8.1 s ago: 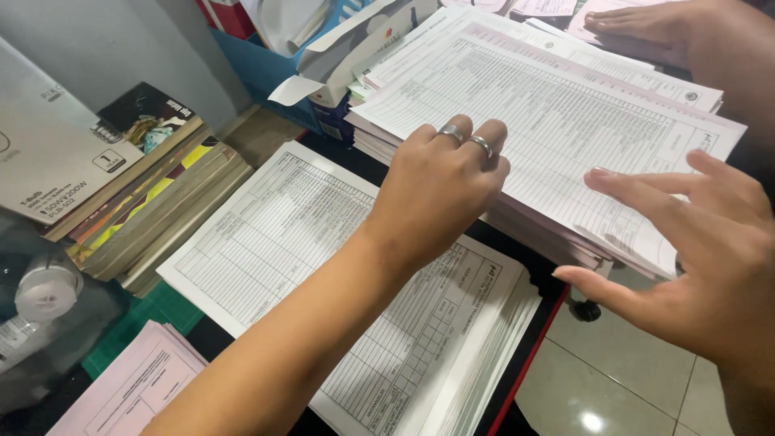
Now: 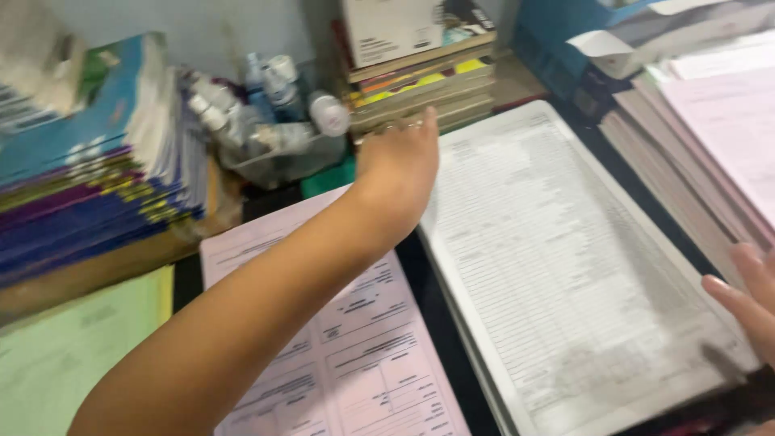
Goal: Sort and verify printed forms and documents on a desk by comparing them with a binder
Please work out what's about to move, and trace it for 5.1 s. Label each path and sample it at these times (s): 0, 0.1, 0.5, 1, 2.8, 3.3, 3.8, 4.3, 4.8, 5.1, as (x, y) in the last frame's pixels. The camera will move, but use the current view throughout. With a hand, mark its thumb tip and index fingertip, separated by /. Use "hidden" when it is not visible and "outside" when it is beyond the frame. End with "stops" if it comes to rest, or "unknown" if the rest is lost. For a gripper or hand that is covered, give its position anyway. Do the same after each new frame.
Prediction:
pink docket form: (733, 139) (733, 139) (733, 139) outside outside (742, 289) (392, 357) (325, 336) (336, 338) (343, 331)
white printed table form: (569, 266) (583, 274) (527, 279) stops
left hand: (412, 156)/(430, 114) (432, 170)/(465, 116) (647, 220)/(735, 215) outside outside (635, 201)/(620, 208) (304, 381)/(316, 392) (214, 313)/(225, 326) (233, 314)/(233, 320) (210, 289)/(205, 281)

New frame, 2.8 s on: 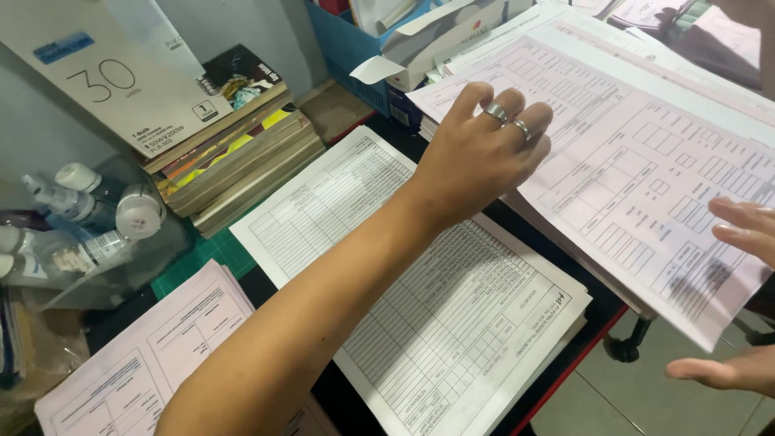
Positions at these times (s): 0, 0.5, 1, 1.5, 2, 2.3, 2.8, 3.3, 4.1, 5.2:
pink docket form: (612, 176) (526, 260) outside outside outside outside outside outside outside outside
left hand: (525, 125)/(525, 139) (423, 213)/(410, 225) outside outside outside outside outside outside outside outside/(2, 434)

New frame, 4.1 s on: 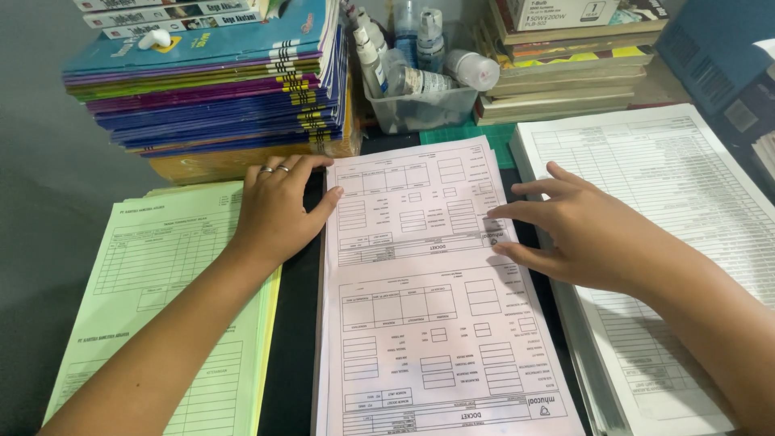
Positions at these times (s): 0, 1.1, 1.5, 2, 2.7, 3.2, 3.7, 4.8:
pink docket form: (438, 288) (432, 291) (425, 281) (424, 278) (430, 279) (430, 281) stops
left hand: (338, 191)/(328, 164) (341, 199)/(332, 171) (391, 182)/(396, 157) (438, 164)/(451, 139) (333, 264)/(331, 214) (346, 278)/(352, 224) (336, 238)/(327, 196) (360, 259)/(320, 192)
right hand: (499, 257)/(486, 220) (501, 298)/(488, 218) (501, 398)/(434, 346) (492, 376)/(426, 343) (519, 328)/(494, 237) (502, 304)/(486, 238) (499, 279)/(489, 204) (486, 288)/(470, 202)

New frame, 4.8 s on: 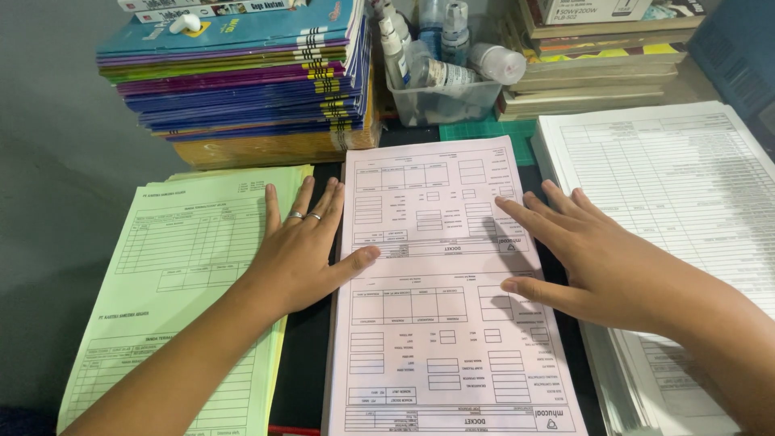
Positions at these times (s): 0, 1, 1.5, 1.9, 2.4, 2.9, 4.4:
right hand: (506, 288)/(494, 200) (509, 288)/(497, 198) (507, 303)/(499, 208) (510, 348)/(496, 209) (514, 360)/(494, 206) (514, 362)/(494, 202) (510, 338)/(493, 202)

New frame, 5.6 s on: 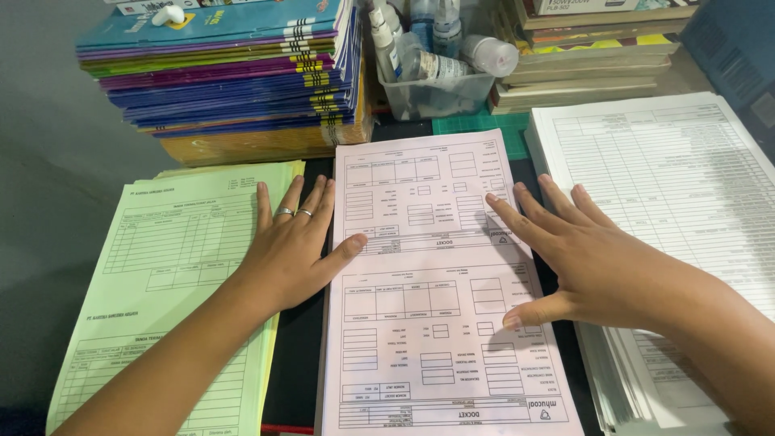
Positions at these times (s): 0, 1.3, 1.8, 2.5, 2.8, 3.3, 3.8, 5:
right hand: (503, 327)/(486, 197) (503, 333)/(488, 198) (503, 331)/(488, 199) (502, 330)/(489, 200) (504, 331)/(489, 200) (505, 331)/(488, 200) (505, 330)/(488, 203) (516, 330)/(509, 187)

